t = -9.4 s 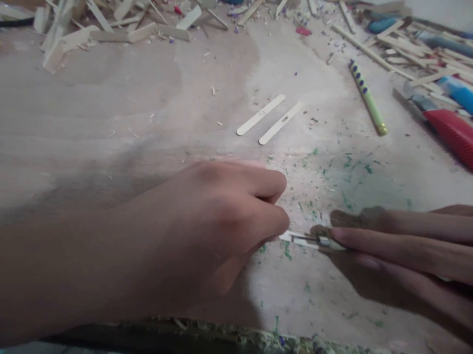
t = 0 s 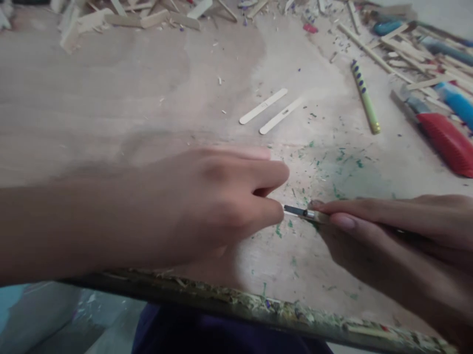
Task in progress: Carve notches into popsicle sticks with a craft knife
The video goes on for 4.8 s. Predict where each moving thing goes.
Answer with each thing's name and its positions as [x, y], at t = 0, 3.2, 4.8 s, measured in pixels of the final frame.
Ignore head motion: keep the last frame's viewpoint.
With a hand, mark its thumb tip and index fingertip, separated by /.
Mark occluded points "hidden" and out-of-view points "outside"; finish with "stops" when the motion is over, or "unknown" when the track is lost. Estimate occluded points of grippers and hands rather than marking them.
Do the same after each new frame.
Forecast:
left hand: [247, 196]/[238, 230] [264, 194]/[255, 214] [254, 196]/[253, 220]

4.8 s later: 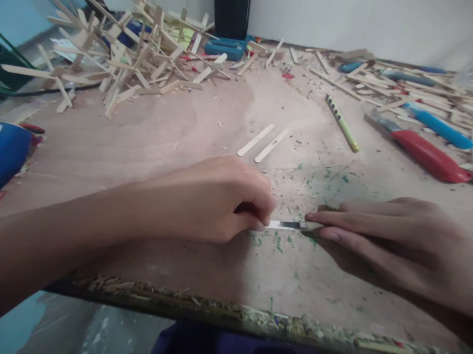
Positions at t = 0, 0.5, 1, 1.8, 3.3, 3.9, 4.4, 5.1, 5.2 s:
craft knife with pale green handle: hidden [316, 228] [319, 224] [322, 225] [326, 229] [325, 230] [322, 234] [368, 205] [383, 192]
popsicle stick with partly carved notch: [279, 225] [279, 224] [280, 223] [282, 225] [284, 229] [284, 229] [283, 235] stops
left hand: [254, 215]/[254, 236] [253, 215]/[256, 233] [255, 213]/[254, 234] [251, 214]/[249, 235] [262, 213]/[257, 229] [280, 240]/[257, 253] [288, 254]/[294, 206] [298, 252]/[282, 213] [294, 259]/[286, 212]

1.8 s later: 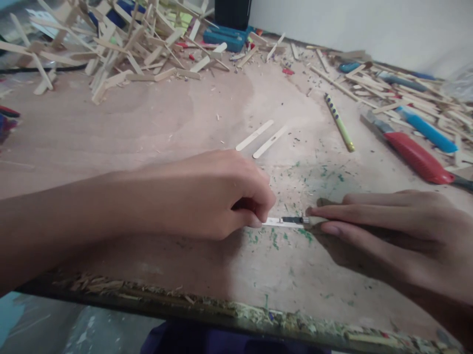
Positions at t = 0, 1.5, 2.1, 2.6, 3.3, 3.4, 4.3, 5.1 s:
craft knife with pale green handle: [318, 222] [322, 227] [321, 227] [318, 231] [363, 203] [377, 191] [389, 190] [384, 180]
popsicle stick with partly carved notch: [279, 222] [281, 226] [281, 226] [279, 231] [282, 233] [281, 230] [283, 223] [283, 218]
left hand: [248, 211]/[246, 231] [259, 209]/[254, 226] [277, 237]/[254, 250] [284, 251]/[291, 203] [295, 249]/[279, 210] [290, 256]/[283, 209] [288, 256]/[287, 196] [270, 206]/[267, 218]
right hand: [329, 225]/[307, 226] [338, 227]/[311, 233] [341, 233]/[316, 233] [334, 242]/[302, 224] [361, 209]/[364, 205] [370, 195]/[379, 190] [347, 204]/[350, 204] [279, 170]/[277, 146]

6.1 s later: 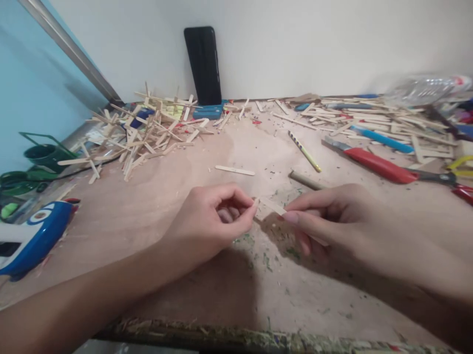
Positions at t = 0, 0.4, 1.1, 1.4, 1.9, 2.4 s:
craft knife with pale green handle: [314, 185] [314, 185] [314, 185] [312, 188] [341, 157] [303, 204]
popsicle stick with partly carved notch: hidden hidden [273, 248] [272, 247] [269, 236] [269, 243]
popsicle stick with cut slot: [272, 206] [271, 210] [311, 191] [303, 192] [308, 196] [308, 196]
left hand: [252, 209]/[253, 216] [248, 210]/[250, 222] [258, 230]/[261, 243] [258, 234]/[259, 245] [258, 227]/[259, 238] [261, 241]/[265, 247]
right hand: [270, 214]/[303, 251] [274, 222]/[294, 255] [304, 176]/[300, 177] [307, 189]/[300, 174] [336, 162]/[350, 167] [302, 191]/[320, 198]

